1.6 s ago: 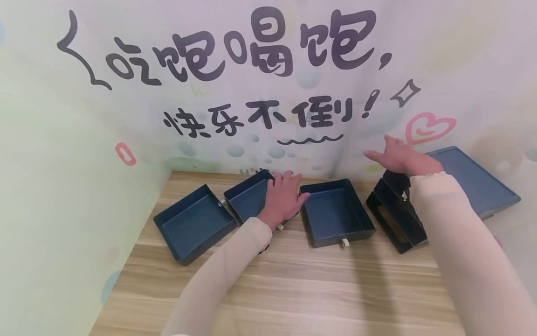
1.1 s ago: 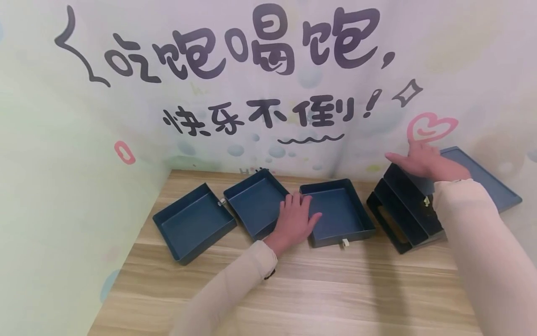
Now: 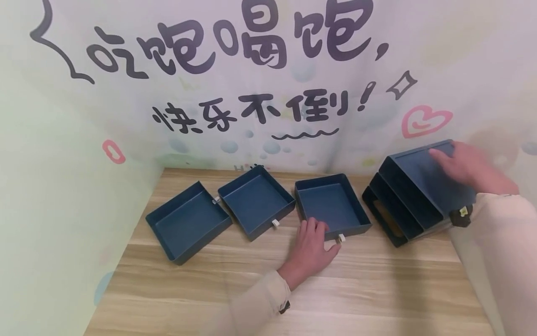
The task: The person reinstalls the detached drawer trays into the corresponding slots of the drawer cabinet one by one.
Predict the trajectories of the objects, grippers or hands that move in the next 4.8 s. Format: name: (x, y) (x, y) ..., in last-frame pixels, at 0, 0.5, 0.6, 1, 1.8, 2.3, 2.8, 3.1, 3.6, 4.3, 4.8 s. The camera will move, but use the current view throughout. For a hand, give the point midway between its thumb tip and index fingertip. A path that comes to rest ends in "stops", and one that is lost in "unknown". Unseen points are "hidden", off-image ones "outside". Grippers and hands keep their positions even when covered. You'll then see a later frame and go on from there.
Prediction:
dark blue drawer cabinet: (428, 190) (428, 190) (428, 190) (428, 190) (430, 180) (431, 181) (430, 178) (432, 179) (431, 183) (424, 180) (424, 178)
left hand: (332, 238) (335, 240) (338, 243) (342, 244) (344, 242) (344, 241) (344, 242) (338, 244) (331, 247) (322, 240) (321, 242)
right hand: (442, 147) (468, 159) (473, 163) (474, 169) stops

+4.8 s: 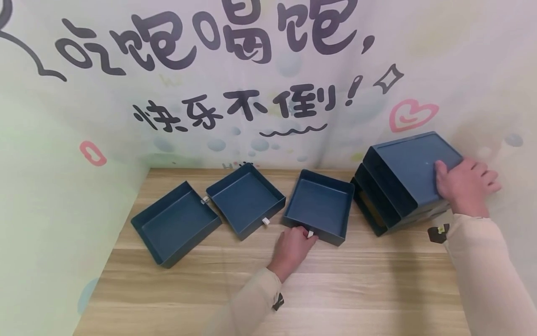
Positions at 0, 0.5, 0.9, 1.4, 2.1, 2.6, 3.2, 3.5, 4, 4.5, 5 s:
dark blue drawer tray: (320, 207) (320, 207) (321, 208) (325, 211) (334, 216) stops
dark blue drawer cabinet: (409, 181) (409, 180) (408, 180) (408, 181) (406, 180) (398, 178) (399, 179) (399, 179) (398, 179) (396, 179) (393, 179)
left hand: (312, 240) (310, 238) (310, 237) (311, 238) (316, 240) (312, 238) (307, 233) (306, 233) (305, 231) (304, 228) (303, 223)
right hand: (457, 161) (455, 160) (455, 160) (455, 160) (452, 159) (443, 155) (443, 161) (441, 162) (438, 162) (435, 161) (431, 161)

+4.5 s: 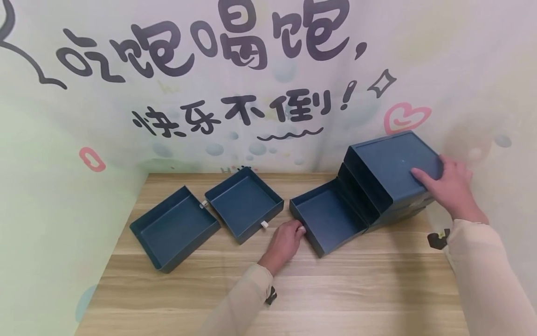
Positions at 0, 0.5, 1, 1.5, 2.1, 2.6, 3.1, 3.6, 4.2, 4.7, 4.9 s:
dark blue drawer cabinet: (391, 180) (388, 180) (386, 180) (382, 180) (378, 181) stops
left hand: (302, 230) (301, 225) (301, 221) (300, 219) (300, 217) (303, 216) (307, 214) (313, 214) (316, 212) (322, 212) (324, 213)
right hand: (428, 162) (424, 162) (422, 163) (417, 163) stops

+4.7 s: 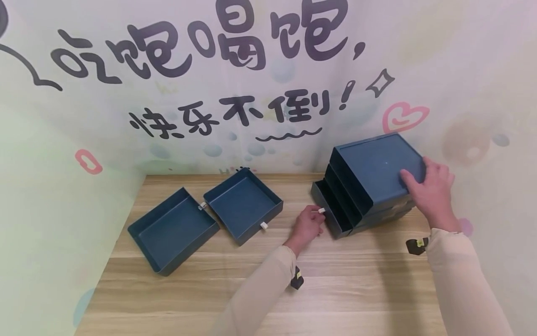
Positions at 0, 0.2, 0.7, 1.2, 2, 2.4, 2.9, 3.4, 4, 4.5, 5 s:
left hand: (321, 212) (324, 213) (328, 216) (332, 218) (332, 218) (327, 213) (307, 212) (287, 222) (272, 230) stops

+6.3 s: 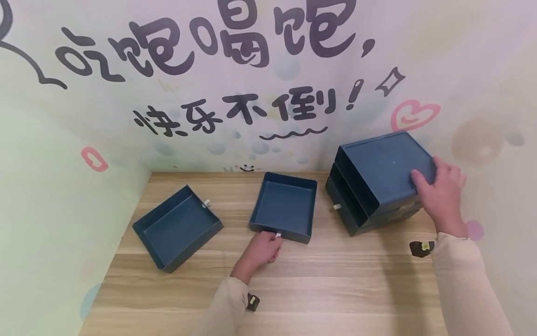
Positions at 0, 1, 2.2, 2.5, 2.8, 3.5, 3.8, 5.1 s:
dark blue drawer tray: (284, 207) (284, 207) (281, 203) (285, 201) (289, 201) (300, 204) (302, 206) (321, 210)
left hand: (279, 244) (280, 241) (277, 231) (279, 230) (280, 231) (284, 234) (286, 236) (291, 230)

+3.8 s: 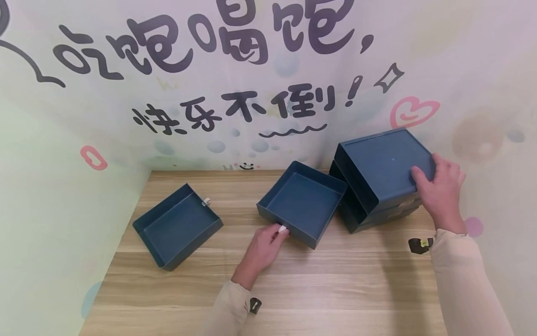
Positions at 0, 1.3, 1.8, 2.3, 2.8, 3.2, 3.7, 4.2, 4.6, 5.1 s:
dark blue drawer tray: (302, 203) (320, 208) (323, 205) (325, 203) (327, 202) (327, 200) (329, 200) (331, 199) (333, 198) (337, 197)
left hand: (286, 234) (291, 228) (293, 221) (295, 217) (298, 213) (299, 210) (302, 207) (307, 205) (311, 203) (317, 200)

